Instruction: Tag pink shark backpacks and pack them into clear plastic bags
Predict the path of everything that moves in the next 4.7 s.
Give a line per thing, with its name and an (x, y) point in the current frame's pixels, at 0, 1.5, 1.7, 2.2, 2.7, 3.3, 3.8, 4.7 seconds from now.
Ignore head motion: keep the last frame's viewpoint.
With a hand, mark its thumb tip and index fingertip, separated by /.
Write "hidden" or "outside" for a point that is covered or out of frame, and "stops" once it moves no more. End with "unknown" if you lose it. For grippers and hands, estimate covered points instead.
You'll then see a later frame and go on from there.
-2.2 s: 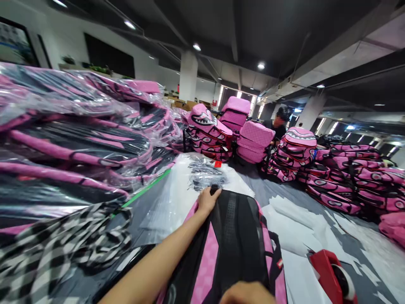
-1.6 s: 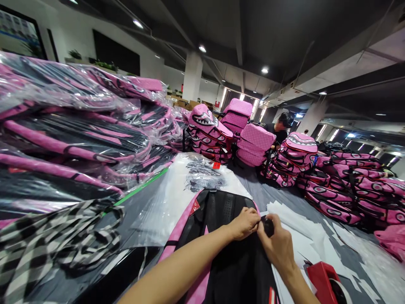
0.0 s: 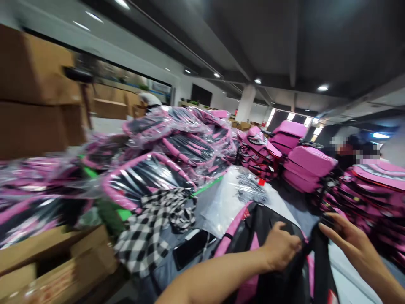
pink and black shark backpack: (266, 262) (259, 297) (264, 292) (266, 293) (269, 276) (266, 297) (265, 292) (270, 280)
left hand: (302, 252)/(303, 259) (254, 246)/(257, 241) (261, 237)/(260, 233) (281, 267)/(270, 242) (272, 262)/(277, 243) (276, 252)/(277, 240) outside outside/(273, 281)
right hand: (322, 226)/(321, 220) (281, 263)/(282, 256) (277, 247)/(282, 245) (283, 239)/(280, 232) (284, 231)/(287, 233) (271, 302)/(270, 274) (271, 283)/(271, 265) outside

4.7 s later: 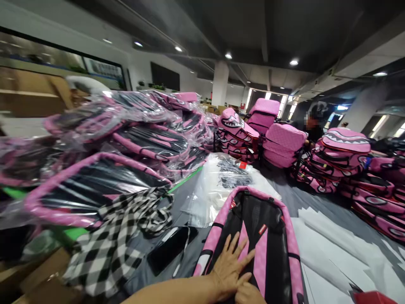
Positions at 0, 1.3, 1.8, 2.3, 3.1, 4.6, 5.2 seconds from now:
pink and black shark backpack: (252, 253) hidden (255, 231) (254, 287) (254, 287) (254, 287) (254, 249)
clear plastic bag: hidden (223, 189) (245, 172) (242, 211) (249, 250) (248, 208) (261, 200)
right hand: outside (221, 194)/(223, 197) (270, 156)/(271, 164) (232, 247)/(225, 220) (223, 274)/(228, 281) (296, 206)/(304, 211) (287, 233)/(287, 234)

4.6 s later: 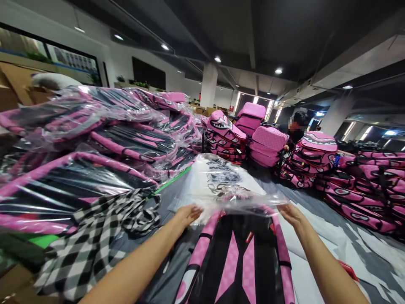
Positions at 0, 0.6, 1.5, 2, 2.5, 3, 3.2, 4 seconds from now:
pink and black shark backpack: (240, 266) (241, 239) hidden hidden (250, 240) (250, 235) stops
clear plastic bag: (235, 203) (247, 198) hidden hidden (248, 245) (238, 238) (236, 236) (232, 248)
left hand: (198, 197)/(199, 202) (223, 205)/(224, 199) unknown
right hand: (277, 198)/(284, 202) (270, 223)/(271, 225) unknown

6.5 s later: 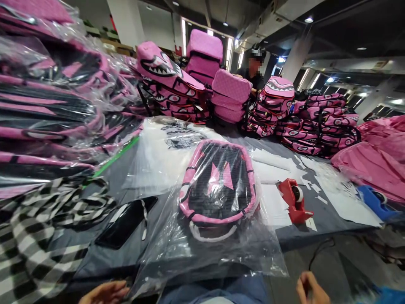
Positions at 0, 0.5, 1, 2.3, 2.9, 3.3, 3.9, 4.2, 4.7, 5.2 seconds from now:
clear plastic bag: (215, 213) (225, 197) (225, 203) (223, 195) (222, 192) (219, 192) (215, 191) (215, 191) (221, 193) (221, 191)

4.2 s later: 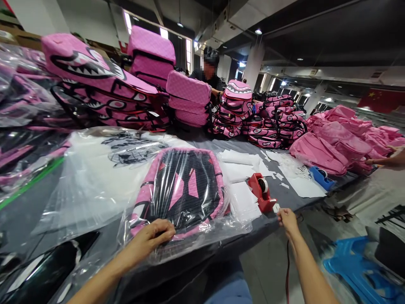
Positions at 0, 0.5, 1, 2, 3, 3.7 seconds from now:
left hand: (176, 230)/(167, 242) (174, 230)/(168, 240) (174, 231)/(169, 241) (147, 232)/(148, 237) (145, 236)/(149, 239) (149, 231)/(151, 235)
right hand: (274, 201)/(277, 208) (224, 214)/(232, 216) (203, 218)/(206, 213) (273, 192)/(275, 196) (270, 206)/(272, 216) (162, 222)/(166, 213)

